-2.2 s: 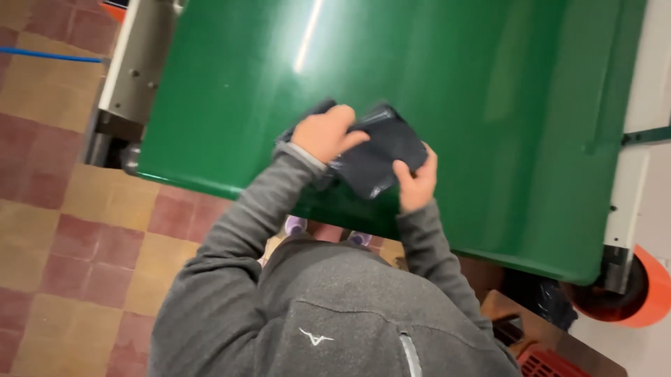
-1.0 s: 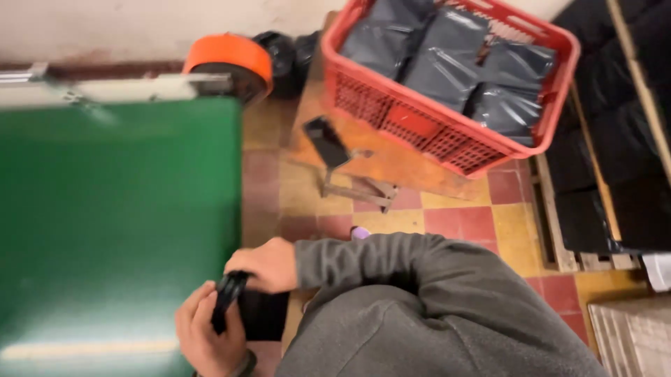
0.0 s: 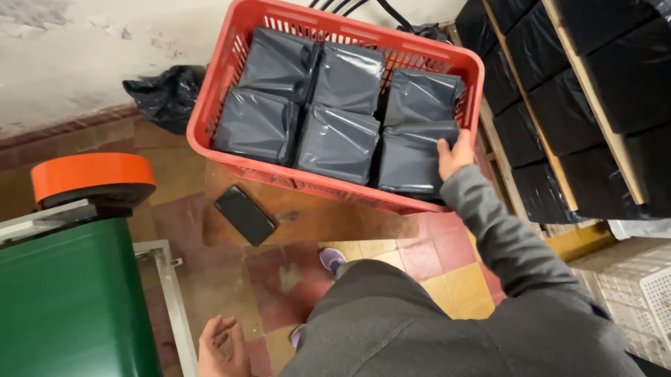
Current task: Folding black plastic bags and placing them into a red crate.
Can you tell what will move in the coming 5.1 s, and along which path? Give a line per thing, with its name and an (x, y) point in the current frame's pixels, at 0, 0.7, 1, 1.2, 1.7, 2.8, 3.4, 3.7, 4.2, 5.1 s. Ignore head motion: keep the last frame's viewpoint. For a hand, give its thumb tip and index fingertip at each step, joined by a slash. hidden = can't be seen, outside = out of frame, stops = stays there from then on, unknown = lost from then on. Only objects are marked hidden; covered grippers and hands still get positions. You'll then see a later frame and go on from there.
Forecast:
folded black plastic bags: (416, 159) (428, 128) hidden hidden hidden hidden hidden hidden hidden hidden
left hand: (236, 325)/(217, 317) (222, 366)/(203, 359) outside outside outside outside outside outside outside outside
right hand: (441, 138)/(455, 126) (385, 126)/(394, 91) unknown

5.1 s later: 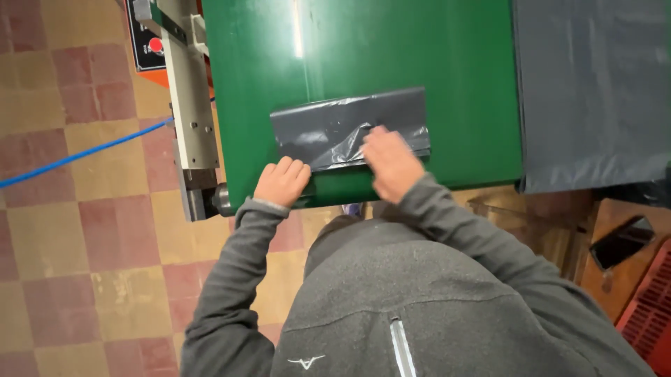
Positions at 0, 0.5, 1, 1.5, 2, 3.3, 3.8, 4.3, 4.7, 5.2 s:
black plastic bag: (351, 130) (388, 133) (409, 131) (399, 129) stops
black plastic bag: (594, 89) (594, 89) (594, 89) (577, 58) (581, 53) (575, 66) (581, 98) (575, 95) (624, 84) (416, 114)
left hand: (307, 181)/(306, 171) (349, 100)/(359, 134) (421, 135)/(408, 104) (549, 179)/(569, 166) (560, 13)/(556, 21) (566, 79)/(541, 47) (609, 90)/(586, 103) (590, 63)/(566, 63) (638, 91)/(622, 79) (399, 109)/(374, 107)
right hand: (380, 177)/(364, 148) (395, 167)/(389, 155) (477, 192)/(479, 169) (643, 177)/(648, 148) outside (645, 88)/(646, 73) (570, 148)/(561, 130) (610, 107)/(592, 100) (631, 102)/(635, 88) (437, 132)/(446, 106)

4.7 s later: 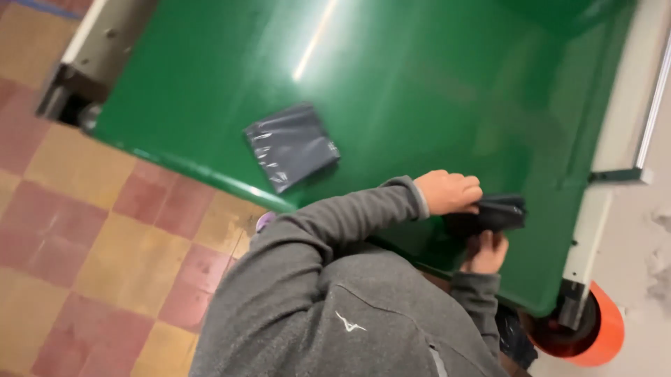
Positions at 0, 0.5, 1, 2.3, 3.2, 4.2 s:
black plastic bag: (292, 146) (292, 146) (265, 129) outside hidden hidden
black plastic bag: (489, 215) (313, 143) (264, 165) outside hidden hidden
black plastic bag: hidden hidden hidden hidden (238, 97) (249, 86)
left hand: (476, 211)/(470, 196) (299, 124)/(280, 111) (264, 133)/(251, 114) outside (228, 236)/(239, 192) (199, 10)/(199, 16)
right hand: (486, 230)/(494, 222) (321, 163)/(341, 146) (266, 172)/(310, 158) outside (261, 283)/(280, 265) (308, 67)/(313, 62)

